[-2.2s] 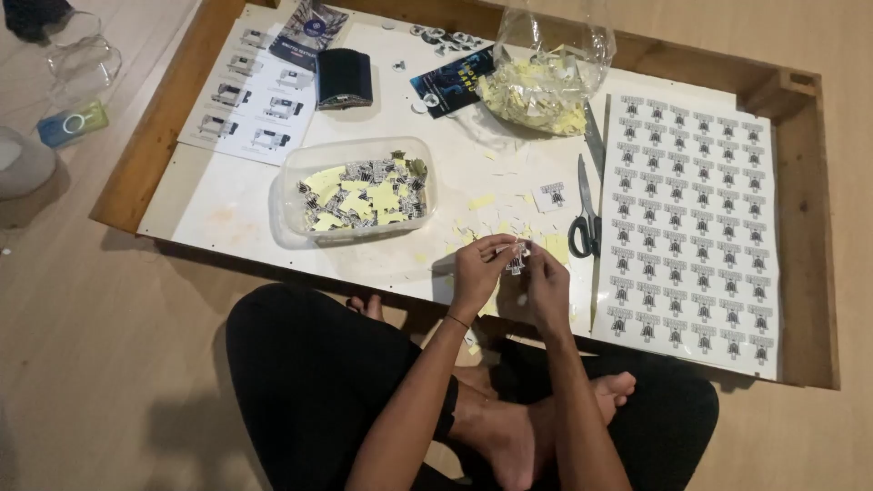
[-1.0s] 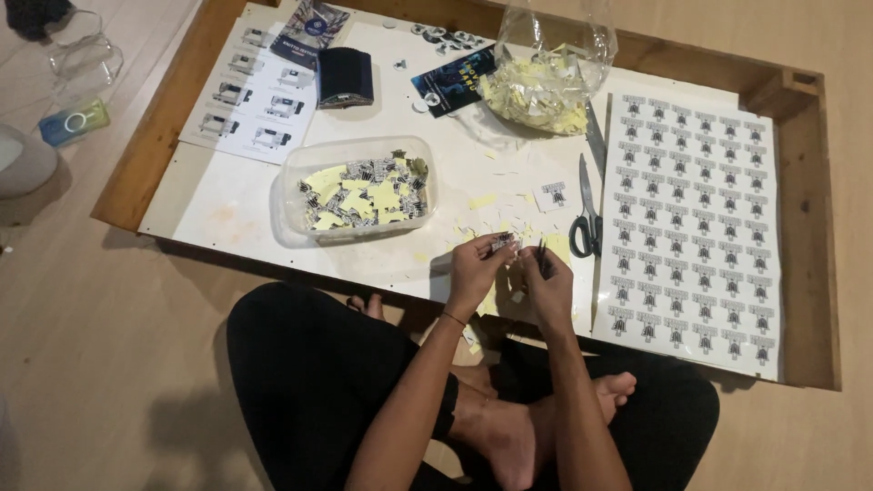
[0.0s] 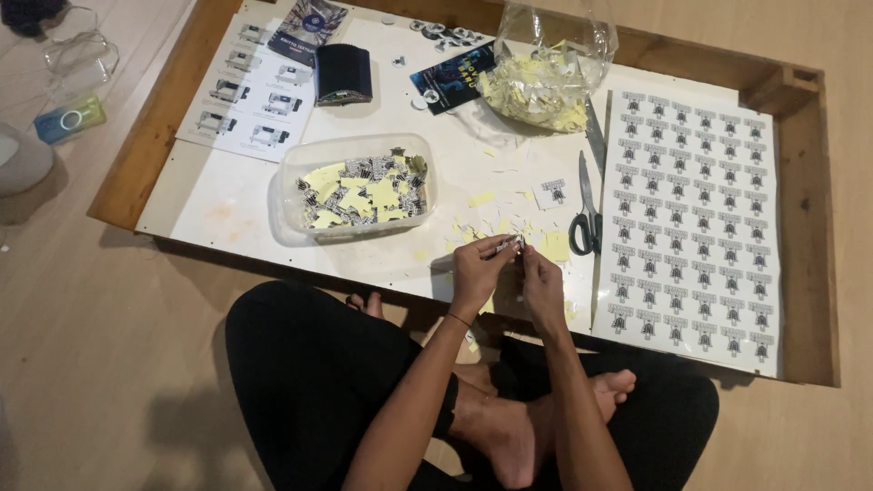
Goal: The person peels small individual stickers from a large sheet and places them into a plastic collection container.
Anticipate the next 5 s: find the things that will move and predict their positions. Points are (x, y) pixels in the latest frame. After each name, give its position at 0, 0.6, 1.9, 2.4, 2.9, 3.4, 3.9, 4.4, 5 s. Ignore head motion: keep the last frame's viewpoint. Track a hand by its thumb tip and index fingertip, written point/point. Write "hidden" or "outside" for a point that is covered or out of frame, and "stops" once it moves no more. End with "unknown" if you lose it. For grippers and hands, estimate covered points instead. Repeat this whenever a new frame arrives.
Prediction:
small printed sticker: (509, 244) (510, 241) (512, 235) (511, 236) (515, 246) (518, 249) (516, 249) (523, 253) (521, 260)
small black snips: (521, 255) (525, 256) (520, 254) (522, 255) (544, 253) (524, 261) (523, 256) (533, 257) (530, 263)
right hand: (528, 248)/(512, 277) (533, 246)/(516, 254) (525, 249)/(521, 279) (525, 247)/(519, 281) (527, 253)/(524, 261) (527, 249)/(513, 269) (526, 248)/(514, 276) (547, 247)/(520, 245) (537, 254)/(517, 262)

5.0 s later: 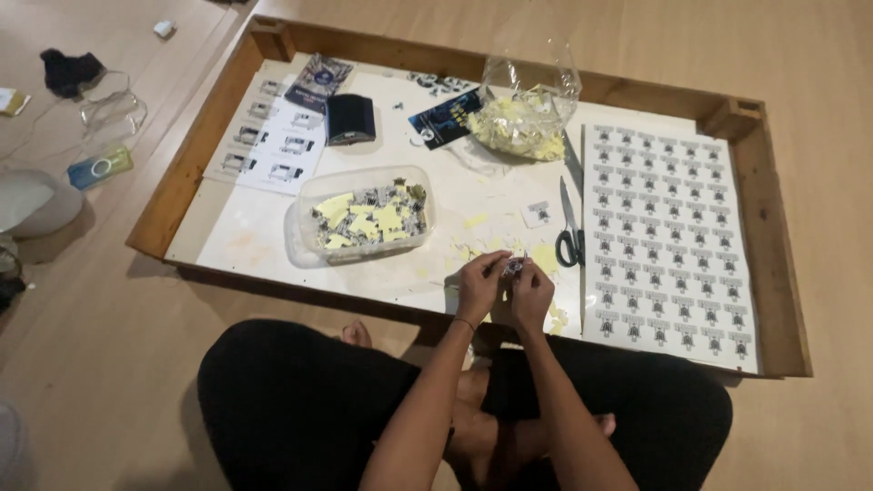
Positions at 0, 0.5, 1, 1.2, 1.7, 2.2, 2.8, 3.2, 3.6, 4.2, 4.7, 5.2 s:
small printed sticker: (513, 266) (513, 264) (504, 261) (507, 263) (513, 273) (510, 274) (508, 277) (507, 278) (507, 280) (508, 280) (509, 275) (495, 266)
small black snips: (521, 270) (517, 270) (523, 265) (535, 266) (544, 272) (543, 276) (524, 279) (517, 275) (516, 275) (516, 275) (528, 280) (525, 273)
left hand: (505, 260)/(510, 254) (502, 263)/(506, 254) (501, 271)/(504, 252) (506, 271)/(503, 251) (514, 278)/(510, 259) (517, 280)/(510, 263) (505, 264)/(504, 259) stops
right hand: (527, 261)/(510, 270) (529, 258)/(510, 277) (515, 260)/(506, 268) (517, 263)/(514, 266) (523, 266)/(522, 279) (522, 273)/(524, 274) (536, 266)/(515, 268) (522, 279)/(514, 271) stops

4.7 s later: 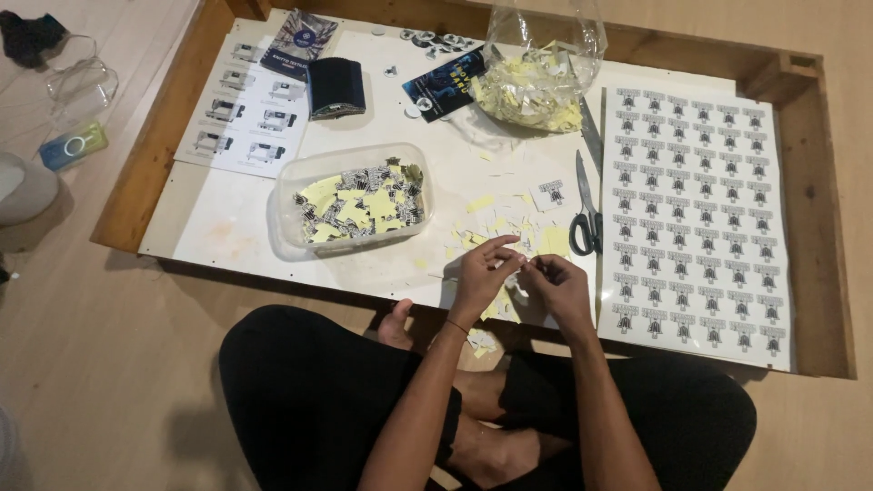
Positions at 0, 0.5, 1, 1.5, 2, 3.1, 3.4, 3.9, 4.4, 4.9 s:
small printed sticker: (520, 261) (503, 251) (508, 249) (508, 252) (511, 252) (514, 247) (517, 249) (513, 238) stops
right hand: (524, 269)/(526, 267) (528, 264)/(522, 268) (533, 259)/(538, 291) (531, 259)/(527, 265) (523, 269)/(524, 264) (529, 264)/(526, 263) (529, 264)/(526, 264) (535, 258)/(523, 285) (530, 258)/(528, 292) (530, 261)/(525, 294)

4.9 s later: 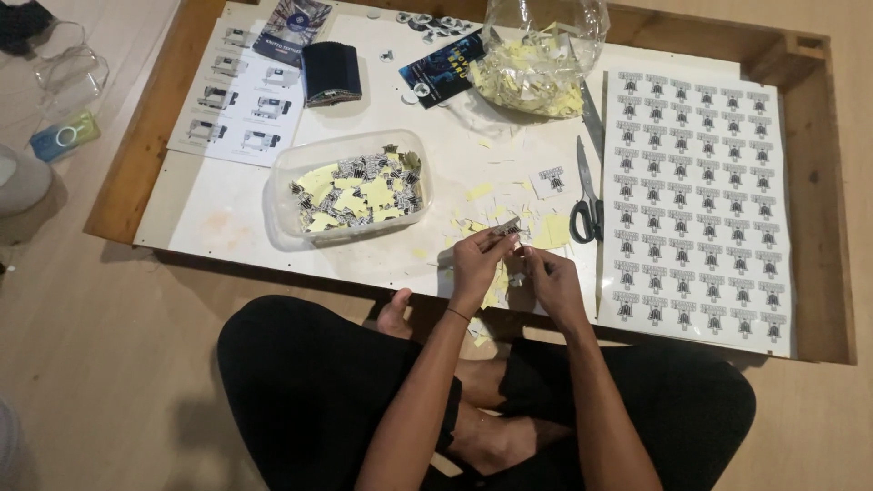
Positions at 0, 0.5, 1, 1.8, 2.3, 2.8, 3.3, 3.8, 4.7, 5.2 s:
small printed sticker: (507, 229) (513, 228) (515, 229) (515, 228) (531, 242) (518, 246) (517, 242) (515, 232) stops
small black snips: (524, 251) (526, 251) (526, 252) (534, 250) (554, 253) (544, 254) (556, 252) (535, 254) stops
left hand: (517, 235)/(512, 230) (519, 238)/(511, 236) (517, 239)/(511, 237) (517, 243)/(512, 237) (523, 251)/(524, 250) (519, 245)/(516, 244) (527, 247)/(521, 257) (522, 240)/(518, 241) stops
right hand: (527, 250)/(522, 283) (530, 252)/(527, 282) (526, 247)/(528, 281) (547, 246)/(537, 273) (535, 252)/(534, 253) (530, 257)/(528, 259) (539, 248)/(535, 255) (515, 254)/(518, 263) (532, 247)/(527, 279) (534, 246)/(523, 267)

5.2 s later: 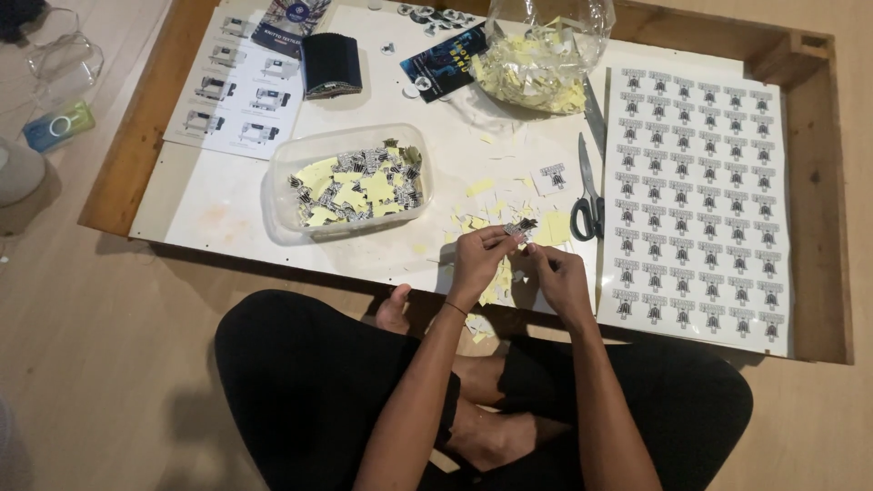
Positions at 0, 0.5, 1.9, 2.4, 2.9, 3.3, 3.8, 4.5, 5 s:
small black snips: (528, 250) (530, 252) (532, 255) (553, 258) (548, 259) (546, 260) (545, 259) (538, 260) (534, 255)
right hand: (533, 243)/(522, 264) (533, 246)/(532, 282) (535, 252)/(534, 284) (535, 257)/(537, 248) (530, 257)/(532, 248) (531, 259)/(529, 245) (538, 258)/(536, 246) (529, 266)/(531, 246) (524, 259)/(534, 251)

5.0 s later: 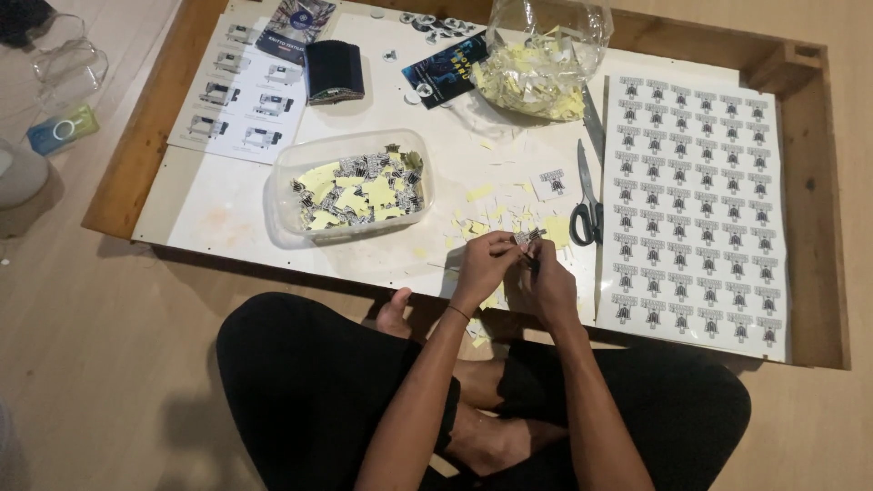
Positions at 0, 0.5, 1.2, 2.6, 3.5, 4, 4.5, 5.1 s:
small black snips: (533, 259) (532, 255) (556, 260) (526, 249) stops
right hand: (523, 263)/(534, 255) (534, 260)/(538, 259) (536, 253)/(537, 249) (537, 250)/(521, 248) (529, 251)/(512, 263) stops

